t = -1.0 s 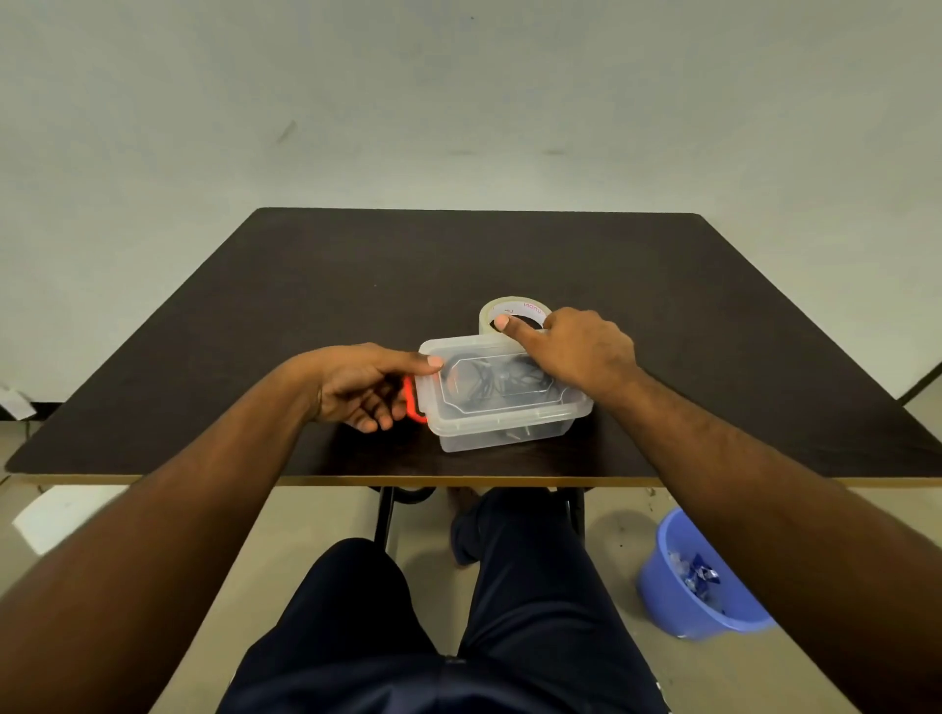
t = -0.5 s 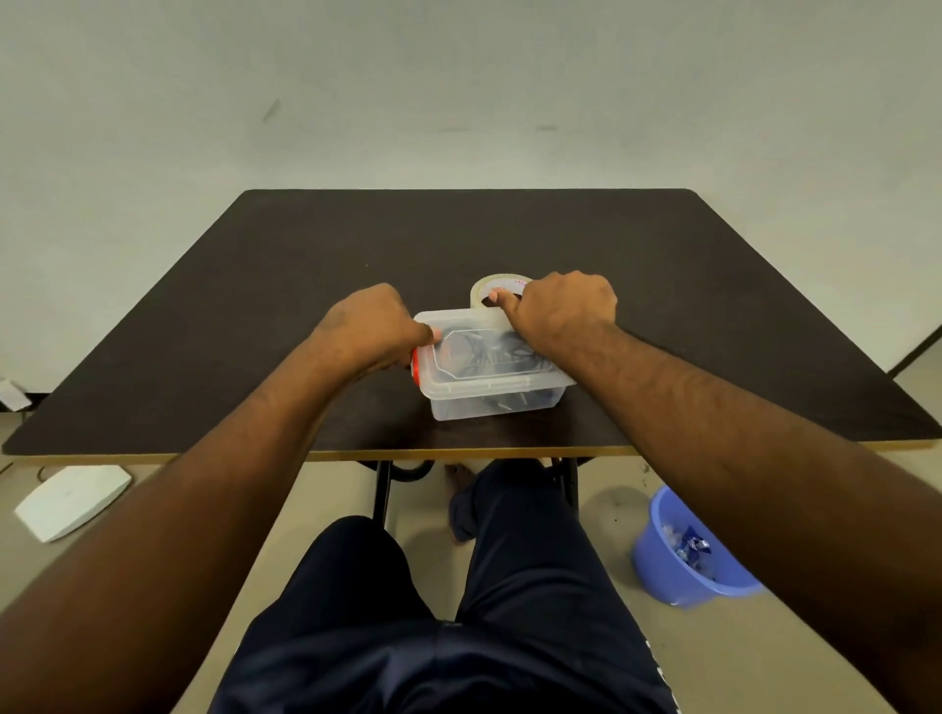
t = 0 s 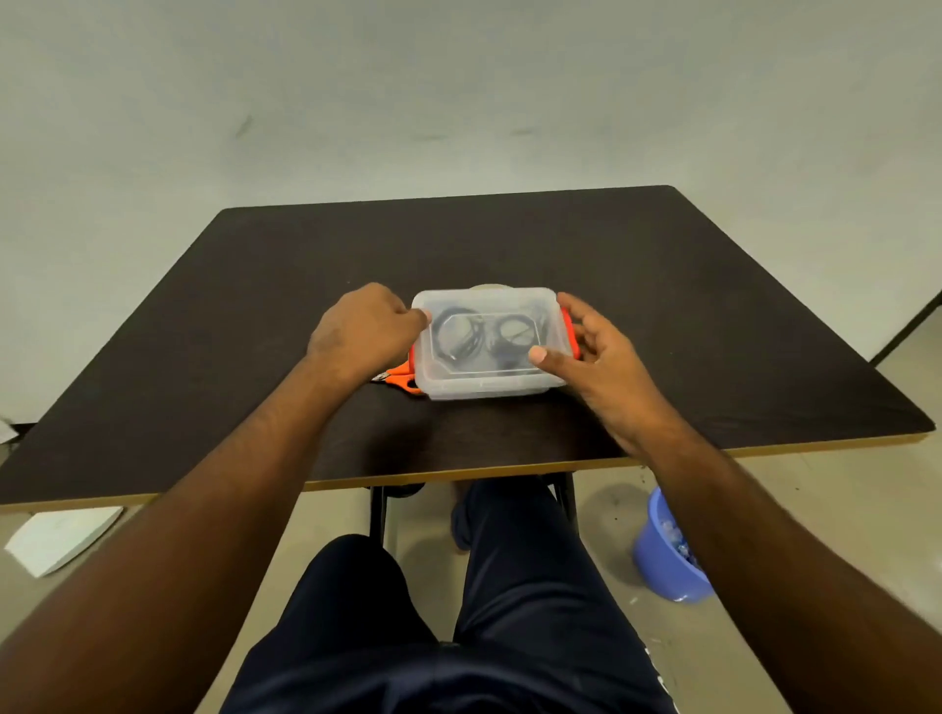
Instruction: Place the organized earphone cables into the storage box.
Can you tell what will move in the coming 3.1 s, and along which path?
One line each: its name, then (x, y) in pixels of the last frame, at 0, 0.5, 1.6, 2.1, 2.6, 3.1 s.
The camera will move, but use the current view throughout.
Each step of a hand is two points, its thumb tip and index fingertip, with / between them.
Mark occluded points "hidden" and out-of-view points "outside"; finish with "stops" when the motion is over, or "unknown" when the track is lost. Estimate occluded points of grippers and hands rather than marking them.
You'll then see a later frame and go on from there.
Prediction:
clear plastic storage box with red latches: (492, 343) (608, 224) (645, 177) stops
roll of clear tape: (493, 290) (493, 290) (493, 290) (491, 311) (640, 264) (696, 218)
orange-handled scissors: (396, 378) (396, 378) (396, 378) (402, 372) (504, 323) (618, 251)
left hand: (418, 311)/(396, 346) (541, 186)/(539, 216) (596, 230)/(579, 217) (421, 376)/(403, 363) (525, 304)/(513, 304) (627, 232)/(618, 238)
right hand: (532, 358)/(550, 298) (629, 254)/(645, 216) (629, 225)/(652, 193) (486, 335)/(485, 322) (634, 295)/(633, 286) (691, 232)/(688, 232)

